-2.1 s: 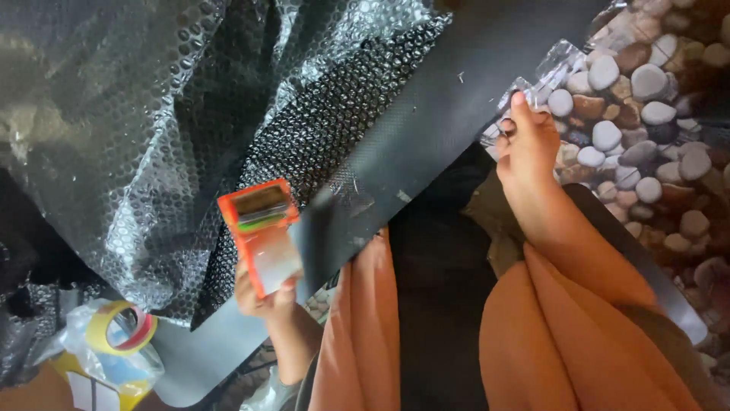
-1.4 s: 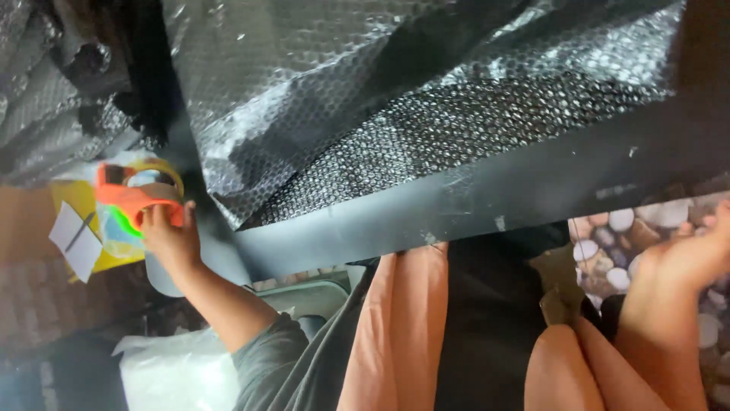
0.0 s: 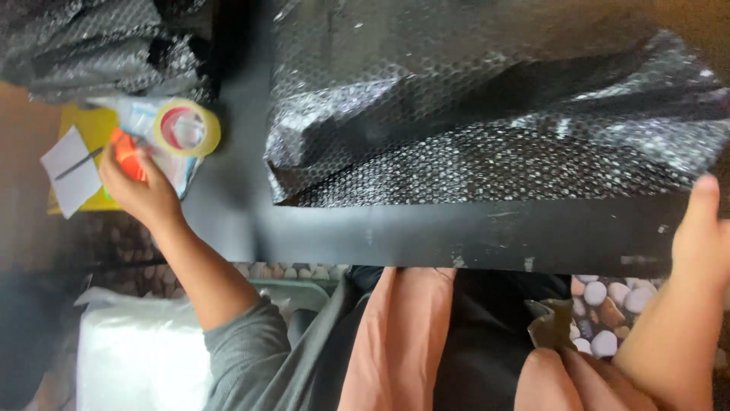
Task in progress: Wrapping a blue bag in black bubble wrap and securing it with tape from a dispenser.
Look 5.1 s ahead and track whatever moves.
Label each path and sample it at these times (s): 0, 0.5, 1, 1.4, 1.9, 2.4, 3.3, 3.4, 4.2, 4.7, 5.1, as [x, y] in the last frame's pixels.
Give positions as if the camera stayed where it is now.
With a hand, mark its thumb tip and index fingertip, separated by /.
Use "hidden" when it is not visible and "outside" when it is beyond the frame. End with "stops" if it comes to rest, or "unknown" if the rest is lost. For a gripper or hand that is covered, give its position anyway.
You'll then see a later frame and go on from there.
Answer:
black bubble wrap package: [479, 97] [478, 89] [547, 84] [549, 101] [485, 58] [474, 77] [524, 81] [524, 85] [548, 70] [560, 60] [561, 58]
blue fabric bag: hidden hidden outside outside [296, 24] [354, 205] [499, 223] [499, 223] [518, 104] [549, 113] [534, 115]
left hand: [144, 154]/[114, 144] [316, 132]/[287, 120] [324, 140]/[332, 119] [346, 5]/[318, 8] [340, 133]/[313, 156] [554, 231]/[562, 197] [387, 169]/[347, 94] [414, 177]/[403, 115] [499, 58]/[487, 68] [486, 79]/[444, 98] [488, 100]/[451, 118]
right hand: [708, 181]/[706, 199] [665, 97]/[717, 65] [565, 193]/[605, 136] [456, 200]/[528, 134] [567, 146]/[579, 81] [524, 236]/[539, 183] [636, 188]/[652, 141] [589, 232]/[607, 184] [605, 29]/[599, 46] [583, 213]/[608, 81] [552, 218]/[553, 218]

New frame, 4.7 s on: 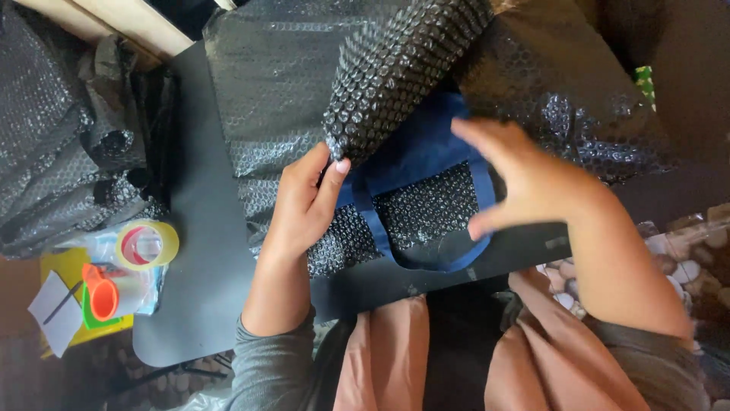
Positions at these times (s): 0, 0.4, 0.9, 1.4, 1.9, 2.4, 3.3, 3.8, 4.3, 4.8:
black bubble wrap package: [411, 120] [414, 116] [413, 126] [415, 125] [415, 126] [411, 129] [423, 130] [422, 124] [418, 120] [401, 95]
blue fabric bag: [420, 160] [427, 155] [447, 145] hidden hidden hidden hidden hidden hidden hidden
left hand: [342, 161]/[317, 184] [355, 173]/[332, 194] [399, 214]/[388, 206] [434, 221]/[430, 170] [410, 215]/[430, 202] [418, 210]/[434, 196] [317, 229]/[322, 213] [392, 200]/[388, 179] [413, 211]/[390, 182] [389, 227]/[371, 189]
right hand: [475, 232]/[455, 123] [474, 235]/[475, 235] [473, 71]/[484, 45] [493, 184]/[509, 141] [511, 189]/[510, 188] [545, 176]/[537, 153] [444, 190]/[442, 163] [438, 214]/[440, 168] [444, 207]/[449, 205] [420, 144]/[426, 143]

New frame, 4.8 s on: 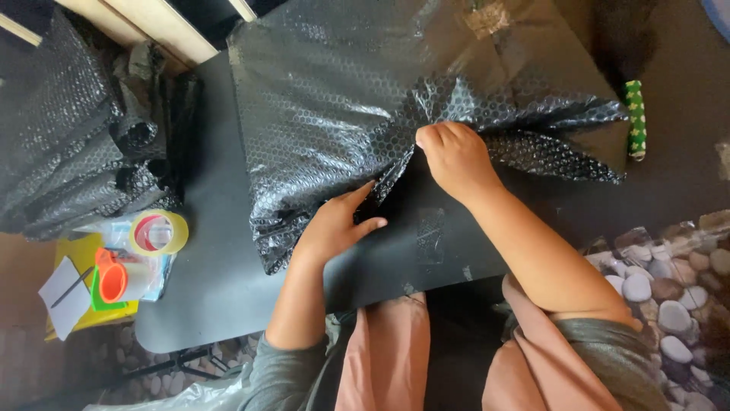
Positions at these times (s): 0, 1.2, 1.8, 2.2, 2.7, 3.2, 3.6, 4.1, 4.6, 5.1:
black bubble wrap package: [405, 97] [403, 84] [402, 85] [400, 89] [406, 75] [393, 87] [397, 95] [389, 81] [395, 87] [407, 89]
piece of clear tape: hidden hidden hidden hidden outside outside [430, 163] [413, 120] [412, 133] [456, 119]
left hand: [387, 215]/[373, 181] [384, 152]/[387, 120] [427, 175]/[411, 143] [430, 178]/[409, 146] [428, 177]/[409, 146] [427, 176]/[410, 145] [413, 176]/[405, 159] [411, 176]/[401, 164] [406, 180]/[395, 163] [261, 205]/[255, 202]
right hand: [420, 141]/[427, 141] [429, 148]/[428, 125] [490, 141]/[495, 114] outside outside outside [440, 153]/[447, 142] [419, 134]/[419, 112] [403, 148]/[401, 130] [362, 227]/[347, 205]

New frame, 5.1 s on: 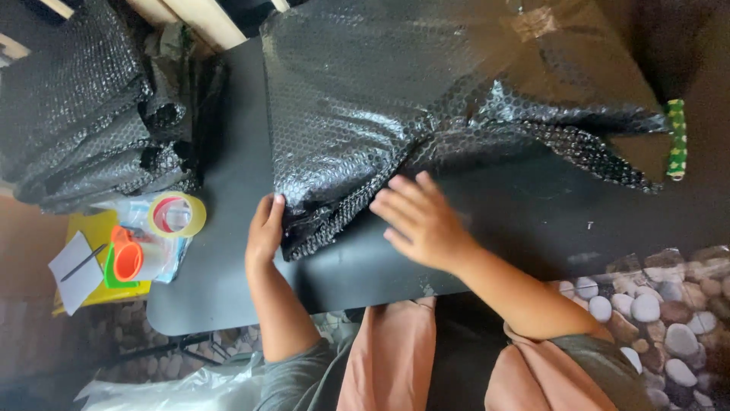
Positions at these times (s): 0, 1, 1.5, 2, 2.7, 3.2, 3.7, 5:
black bubble wrap package: [439, 91] [440, 128] [438, 124] [442, 115] [423, 104] [414, 100] [436, 97] [412, 83]
piece of clear tape: hidden hidden hidden hidden hidden outside [633, 203] [353, 177]
left hand: [283, 196]/[276, 193] [360, 272]/[359, 266] [381, 241]/[396, 221] [366, 233]/[340, 220] [326, 200]/[320, 198] [324, 202]/[318, 206] [324, 199]/[323, 203] [324, 213]/[316, 201]
right hand: [387, 227]/[376, 203] [418, 243]/[397, 236] [403, 255]/[406, 263] [348, 218]/[350, 215] outside outside [594, 214]/[606, 213] [350, 197]/[349, 154]

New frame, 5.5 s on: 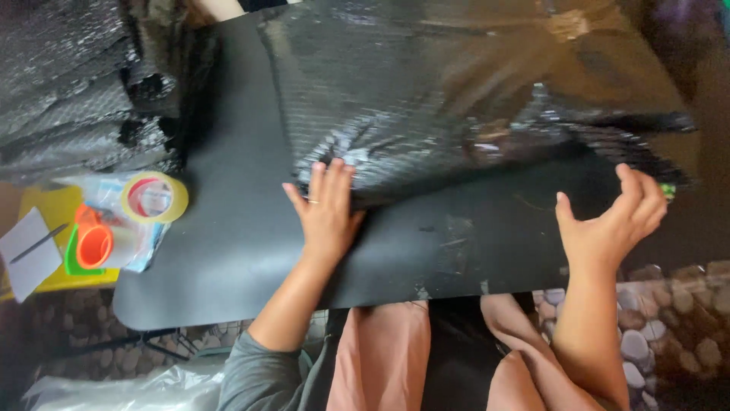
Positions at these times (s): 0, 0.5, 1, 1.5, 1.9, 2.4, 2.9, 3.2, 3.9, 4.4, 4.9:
black bubble wrap package: [462, 91] [418, 105] [418, 113] [417, 113] [421, 112] [414, 114] [425, 106] [428, 104] [421, 106] [419, 113] [410, 118]
left hand: [357, 212]/[347, 168] [313, 186]/[285, 131] [490, 253]/[519, 240] [493, 273]/[524, 245] [492, 281]/[504, 258] [502, 267]/[494, 270] [534, 195]/[532, 185] [531, 184]/[535, 165] [569, 253]/[537, 185] [574, 252]/[531, 192] [573, 248]/[531, 190]
right hand: [567, 197]/[615, 172] [529, 273]/[524, 273] [589, 272]/[587, 257] [545, 256]/[551, 236] [548, 252]/[541, 235] [493, 261]/[494, 222] [512, 234]/[524, 223] [520, 213]/[529, 200] [679, 224]/[692, 210] outside/[727, 281] outside

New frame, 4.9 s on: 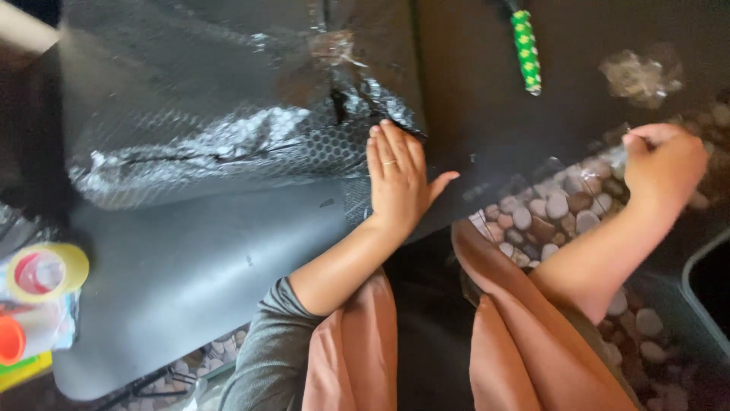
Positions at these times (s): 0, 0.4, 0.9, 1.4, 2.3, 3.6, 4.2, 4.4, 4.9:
black bubble wrap package: [245, 97] [244, 80] [233, 66] [239, 67] [255, 75] [307, 121] [312, 115] [306, 109] [295, 116]
piece of clear tape: [614, 139] [472, 168] [365, 121] [376, 124] [389, 130] hidden hidden hidden hidden
left hand: [462, 172]/[400, 129] [454, 172]/[401, 124] [434, 177]/[404, 133] [429, 176]/[413, 149] [253, 241]/[255, 233] [126, 230]/[66, 237] [256, 270]/[205, 237] [166, 247]/[125, 227] [221, 225]/[168, 225]
right hand: [633, 139]/[629, 136] [484, 157]/[494, 154] [372, 123]/[358, 112] [373, 134]/[363, 110] [417, 138]/[430, 104] [340, 317]/[317, 295] [480, 35]/outside [468, 52]/outside [421, 136]/[446, 64]

